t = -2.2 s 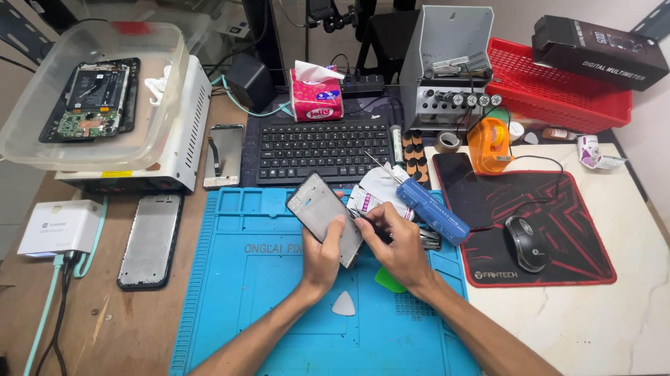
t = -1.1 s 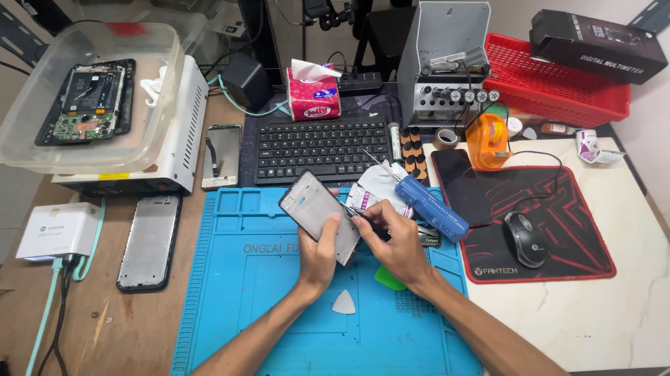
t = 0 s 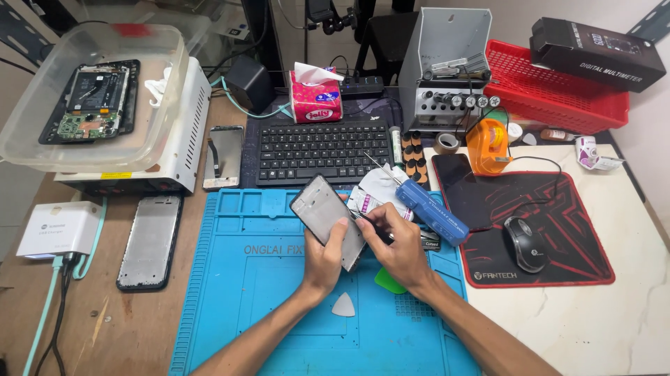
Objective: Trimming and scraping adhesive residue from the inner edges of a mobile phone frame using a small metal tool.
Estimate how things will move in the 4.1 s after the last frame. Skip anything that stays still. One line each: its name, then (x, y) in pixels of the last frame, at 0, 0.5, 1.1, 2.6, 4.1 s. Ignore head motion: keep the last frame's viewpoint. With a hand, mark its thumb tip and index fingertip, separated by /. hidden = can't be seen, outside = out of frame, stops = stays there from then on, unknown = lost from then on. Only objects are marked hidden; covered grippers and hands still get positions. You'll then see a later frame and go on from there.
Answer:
black and silver phone frame: (328, 221) (323, 219) (320, 215) (304, 210) (317, 216)
left hand: (353, 214)/(353, 219) (346, 210)/(346, 218) (344, 206)/(344, 210) (327, 203)/(327, 190) (343, 209)/(341, 211)

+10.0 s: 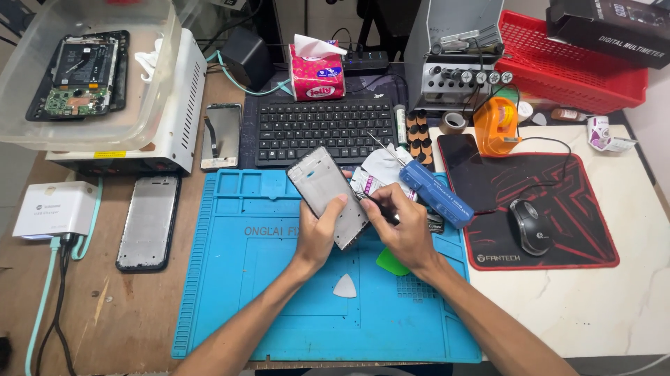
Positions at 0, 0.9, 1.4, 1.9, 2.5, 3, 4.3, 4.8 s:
black and silver phone frame: (328, 196) (317, 196) (324, 200) (312, 194) (312, 195) (321, 200) (326, 202) (309, 194)
left hand: (356, 190)/(352, 185) (341, 184)/(338, 196) (348, 189)/(346, 206) (334, 189)/(339, 182) (336, 185)/(334, 195) (348, 192)/(341, 202) (353, 193)/(350, 200) (329, 189)/(333, 176)

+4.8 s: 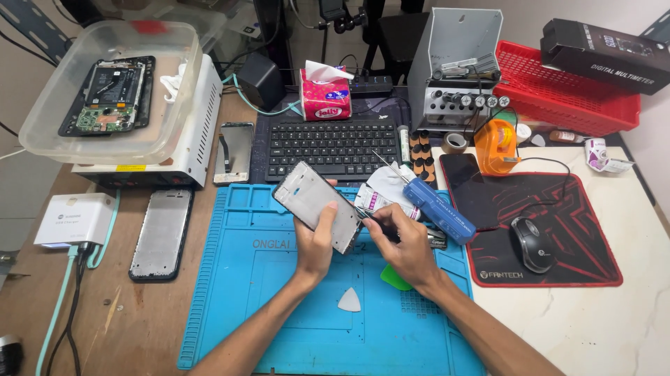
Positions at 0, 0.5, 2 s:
black and silver phone frame: (317, 207) (330, 213) (326, 211)
left hand: (336, 202)/(340, 191) (354, 207)/(352, 204) (341, 209)/(343, 189)

